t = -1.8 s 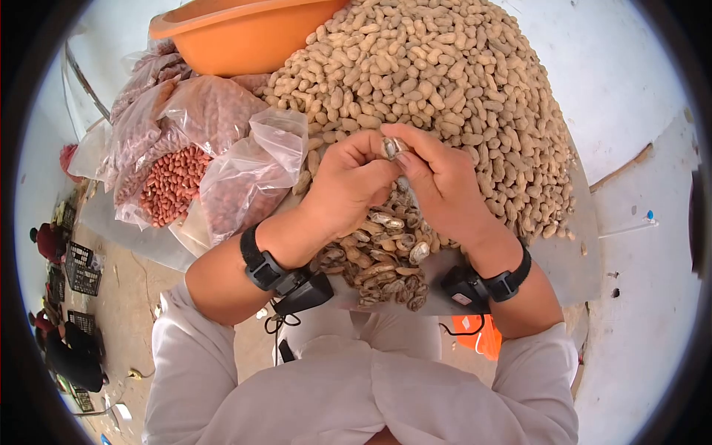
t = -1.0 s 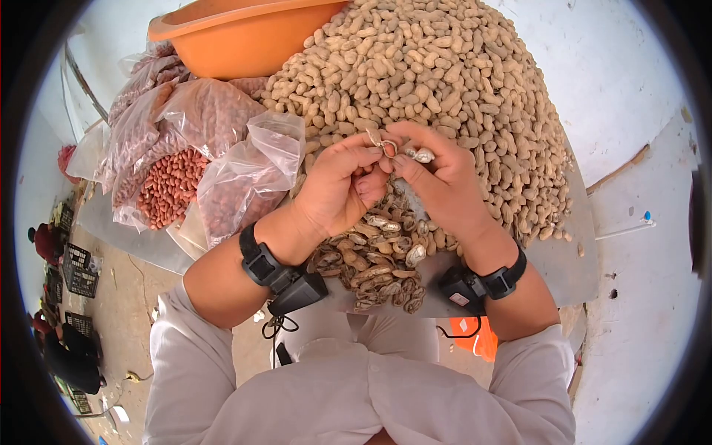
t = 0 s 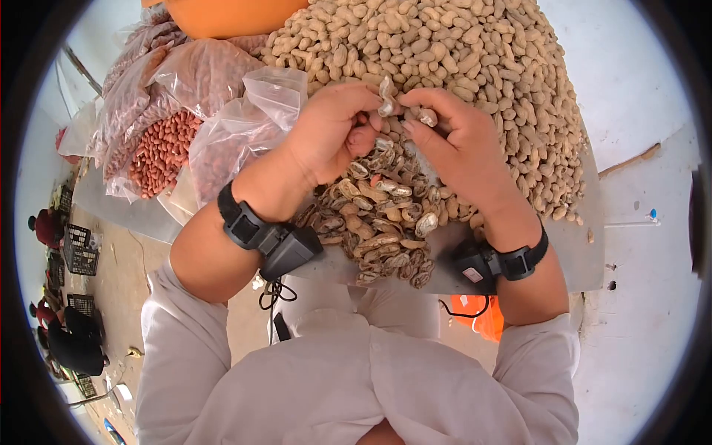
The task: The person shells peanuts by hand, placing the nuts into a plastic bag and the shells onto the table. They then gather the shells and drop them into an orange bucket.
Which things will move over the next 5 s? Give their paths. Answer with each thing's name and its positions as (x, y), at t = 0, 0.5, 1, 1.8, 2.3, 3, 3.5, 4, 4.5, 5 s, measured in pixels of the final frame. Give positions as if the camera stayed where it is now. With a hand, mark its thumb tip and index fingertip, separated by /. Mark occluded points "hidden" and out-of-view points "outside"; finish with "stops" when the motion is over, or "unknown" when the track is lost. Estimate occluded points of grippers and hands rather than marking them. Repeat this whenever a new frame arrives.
peanut pod: (387, 98) (387, 114) hidden hidden hidden hidden hidden hidden hidden hidden
peanut pod: hidden hidden hidden hidden (436, 127) (414, 108) (415, 101) (412, 114) (410, 122) (410, 113)
handful of red peanut kernels: (360, 119) hidden hidden (371, 133) hidden hidden hidden hidden hidden hidden
left hand: (374, 102)/(381, 107) (376, 117)/(381, 117) (381, 119)/(388, 113) (380, 86)/(395, 114) (376, 81)/(389, 93) (402, 108)/(408, 99) (405, 113)/(409, 103) (412, 129)/(421, 105) (410, 130)/(415, 122) (411, 115)/(411, 132)
right hand: (414, 130)/(409, 108) (386, 192)/(377, 174) (389, 190)/(384, 178) (400, 131)/(399, 113) (429, 131)/(414, 110) (431, 111)/(419, 96) (428, 106)/(415, 95) (430, 107)/(410, 76) (408, 140)/(390, 102) (404, 133)/(406, 101)

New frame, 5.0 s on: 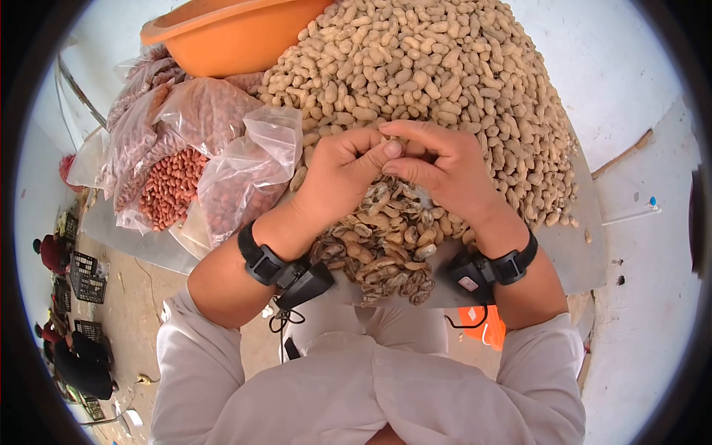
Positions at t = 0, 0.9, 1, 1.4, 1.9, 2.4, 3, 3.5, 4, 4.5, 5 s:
left hand: (395, 147)/(397, 162) (370, 134)/(387, 146) (371, 135)/(386, 151) (374, 134)/(389, 151) (323, 39)/(333, 63) (291, 72)/(290, 92) (358, 80)/(379, 80) (369, 138)/(387, 133) (398, 184)/(402, 170) (392, 174)/(398, 161) (387, 161)/(393, 139)
right hand: (389, 164)/(389, 135) (399, 155)/(396, 139) (400, 155)/(396, 138) (405, 150)/(402, 137) (395, 183)/(396, 166) (407, 170)/(409, 156) (434, 146)/(426, 132) (420, 157)/(412, 141) (479, 263)/(451, 239) (456, 156)/(437, 135) (447, 250)/(435, 227)

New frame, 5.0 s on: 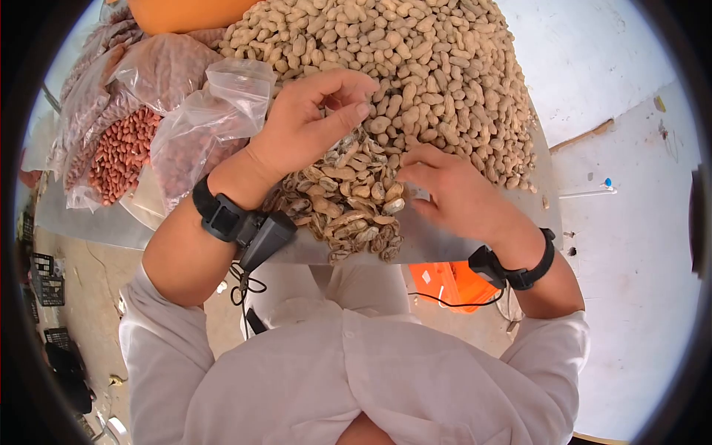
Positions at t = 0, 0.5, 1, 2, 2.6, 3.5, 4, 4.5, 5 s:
left hand: (364, 110)/(371, 89) (364, 112)/(372, 98) (364, 114)/(372, 103) (354, 97)/(364, 85) (360, 88)/(362, 77) (368, 96)/(362, 101) (342, 69)/(353, 85) (344, 76)/(352, 90) (348, 113)/(345, 106)
right hand: (419, 204)/(407, 180) (417, 182)/(394, 165) (406, 138)/(393, 123) (398, 95)/(403, 84) (374, 79)/(360, 77) (374, 83)/(363, 82) (374, 82)/(363, 74) (374, 101)/(365, 83) (393, 102)/(380, 84)

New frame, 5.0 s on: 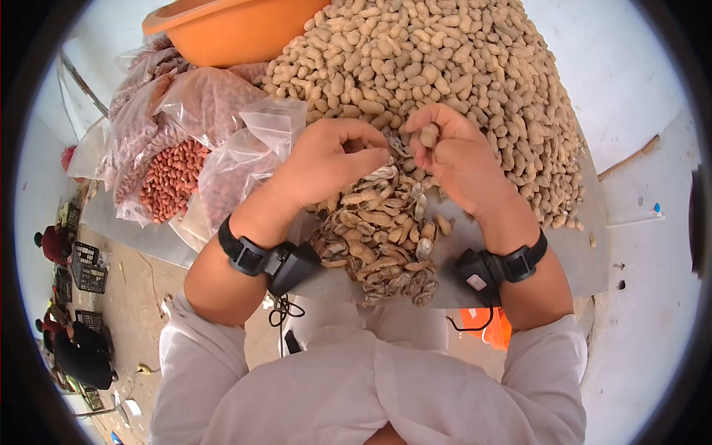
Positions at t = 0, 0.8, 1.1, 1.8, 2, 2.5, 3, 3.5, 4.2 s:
peanut pod: (428, 135) (395, 131) (396, 147) (400, 138) (394, 131) (391, 135) (382, 163) hidden hidden
left hand: (381, 158)/(380, 150) (397, 135)/(401, 126) (400, 157)/(397, 153) (382, 124)/(394, 141) (377, 119)/(400, 128) (379, 127)/(392, 138) (370, 163)/(388, 160) (371, 122)/(389, 129) (396, 145)/(401, 124)
right hand: (428, 146)/(412, 127) (409, 140)/(408, 117) (390, 163)/(384, 139) (400, 150)/(402, 127) (404, 150)/(406, 126) (406, 155)/(399, 139) (396, 180)/(394, 156) (460, 153)/(454, 143) (420, 127)/(414, 113)

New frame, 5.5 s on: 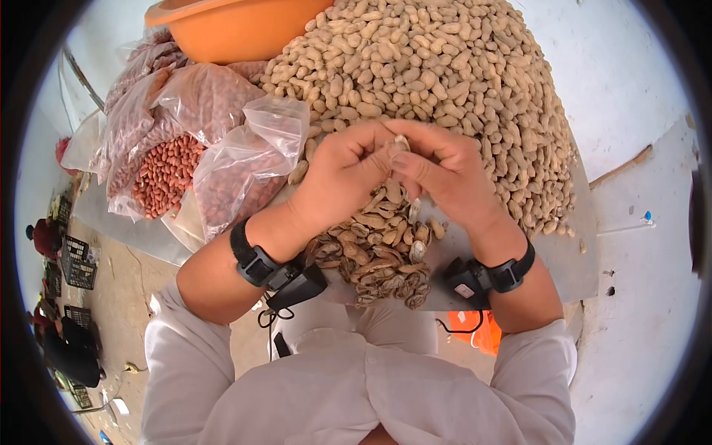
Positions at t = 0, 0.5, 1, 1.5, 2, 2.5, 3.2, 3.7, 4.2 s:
peanut pod: (400, 145) (409, 138) (393, 137) (368, 171) hidden hidden hidden hidden hidden
peanut pod: hidden hidden hidden hidden hidden (403, 146) (394, 134) (394, 149) (406, 133)
handful of red peanut kernels: hidden hidden (362, 156) (325, 135) (344, 143) (345, 143) (358, 140) hidden hidden
left hand: (396, 149)/(398, 161) (381, 127)/(398, 134) (371, 127)/(379, 142) (334, 101)/(352, 86) (351, 110)/(372, 106) (358, 111)/(376, 109) (391, 137)/(397, 132) (394, 144)/(396, 145) (378, 122)/(393, 122)
right hand: (396, 157)/(384, 130) (409, 147)/(415, 126) (407, 152)/(395, 131) (405, 157)/(399, 122) (427, 146)/(421, 131) (417, 152)/(411, 137) (403, 150)/(398, 125) (403, 162)/(386, 133) (408, 141)/(412, 108)

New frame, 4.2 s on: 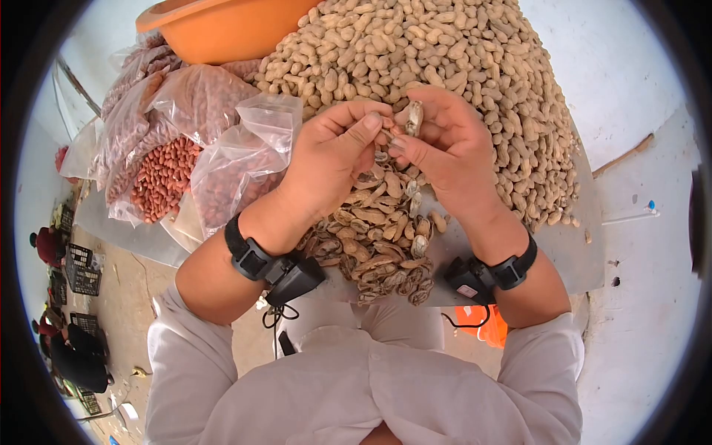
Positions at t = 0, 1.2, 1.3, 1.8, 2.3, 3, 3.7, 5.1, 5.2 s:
peanut pod: (403, 125) (379, 177) (381, 176) hidden hidden hidden hidden hidden hidden
pile of empty peanut shells: (374, 236) (374, 236) (374, 236) (374, 236) (374, 236) (374, 236) (374, 236) (351, 220) (348, 213)
left hand: (373, 114)/(388, 113) (292, 14)/(315, 19) (301, 22)/(309, 35) (297, 80)/(285, 98) (354, 58)/(339, 95) (297, 223)/(307, 216) (261, 96)/(264, 90) (338, 89)/(364, 81) (325, 93)/(357, 83)
right hand: (404, 133)/(408, 98) (388, 182)/(379, 169) (390, 179)/(383, 164) (426, 128)/(418, 110) (445, 157)/(441, 141) (425, 161)/(424, 146) (433, 159)/(426, 146) (345, 317)/(320, 265) (335, 291)/(313, 243)

